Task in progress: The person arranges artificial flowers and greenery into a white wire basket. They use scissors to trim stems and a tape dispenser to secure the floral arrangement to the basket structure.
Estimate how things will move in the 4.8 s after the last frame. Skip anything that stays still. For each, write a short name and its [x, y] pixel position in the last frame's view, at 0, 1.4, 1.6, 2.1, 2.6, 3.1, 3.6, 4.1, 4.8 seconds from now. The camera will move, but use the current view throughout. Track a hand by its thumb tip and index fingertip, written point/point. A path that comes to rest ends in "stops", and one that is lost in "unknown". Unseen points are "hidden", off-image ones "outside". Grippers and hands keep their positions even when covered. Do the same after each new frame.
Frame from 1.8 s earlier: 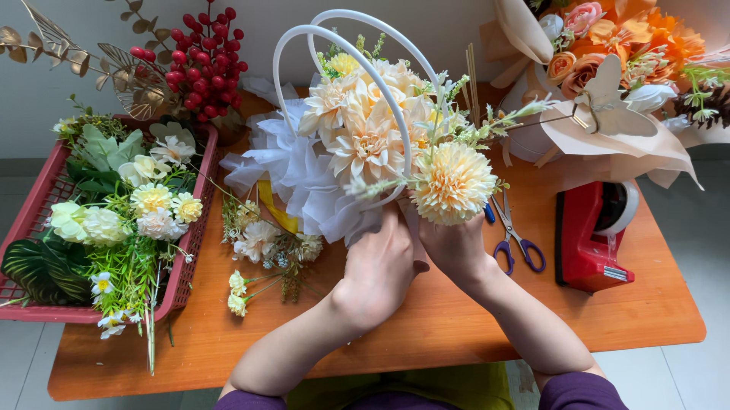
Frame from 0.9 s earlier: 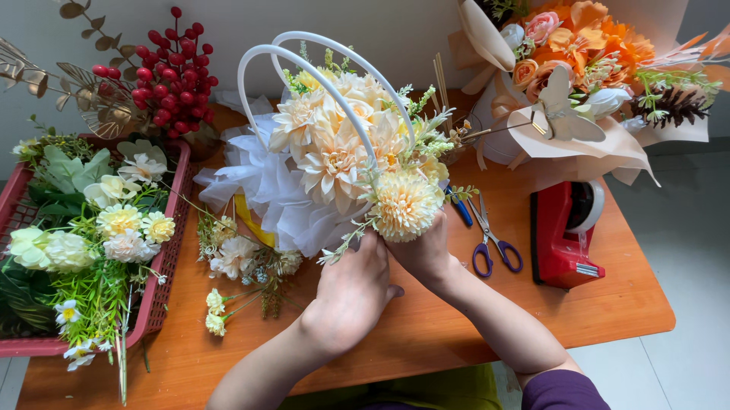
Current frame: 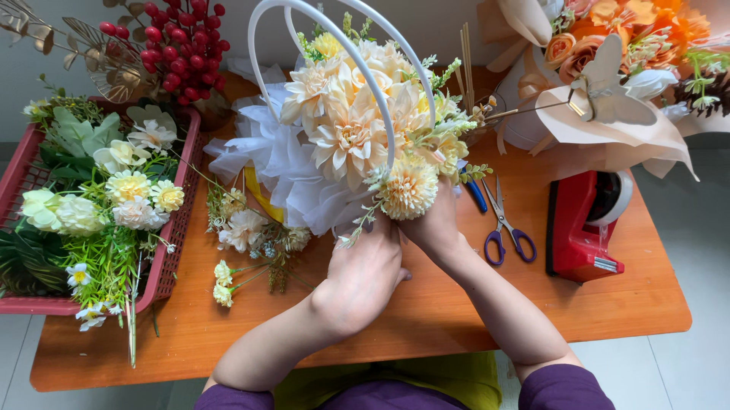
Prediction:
left hand: [403, 272]/[391, 215] [313, 160]/[324, 156] [327, 135]/[363, 134] [326, 112]/[376, 120] [341, 153]/[374, 142] [352, 210]/[350, 144] [378, 206]/[397, 156] [394, 209]/[398, 154] [397, 221]/[397, 140]
right hand: [404, 177]/[400, 194] [404, 194]/[405, 210] [401, 185]/[405, 198] [401, 180]/[410, 179] [398, 192]/[402, 211] [445, 201]/[444, 199] [431, 156]/[416, 123] [449, 149]/[446, 136] [447, 132]/[454, 93]

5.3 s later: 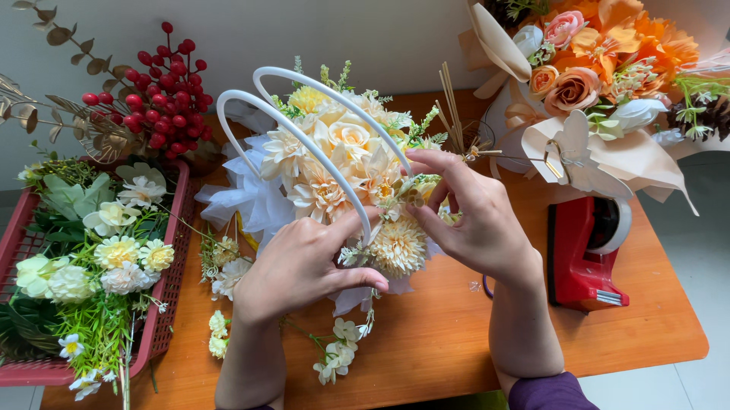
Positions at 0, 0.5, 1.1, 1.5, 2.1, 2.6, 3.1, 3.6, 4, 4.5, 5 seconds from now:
left hand: [383, 285]/[382, 211] [381, 284]/[382, 211] [380, 288]/[380, 212] [373, 293]/[371, 218] [379, 293]/[377, 219] [384, 280]/[356, 204] [364, 291]/[342, 204] outside [322, 277]/[329, 260] [355, 257]/[352, 260] [365, 254]/[346, 258]
right hand: [419, 204]/[410, 155] [416, 193]/[410, 148] [421, 176]/[418, 162] [450, 186]/[443, 169] [423, 238]/[412, 189] [423, 236]/[389, 202] [420, 251]/[405, 220] [416, 308]/[408, 284] [431, 271]/[447, 255] [403, 253]/[402, 257] [399, 244]/[398, 254]

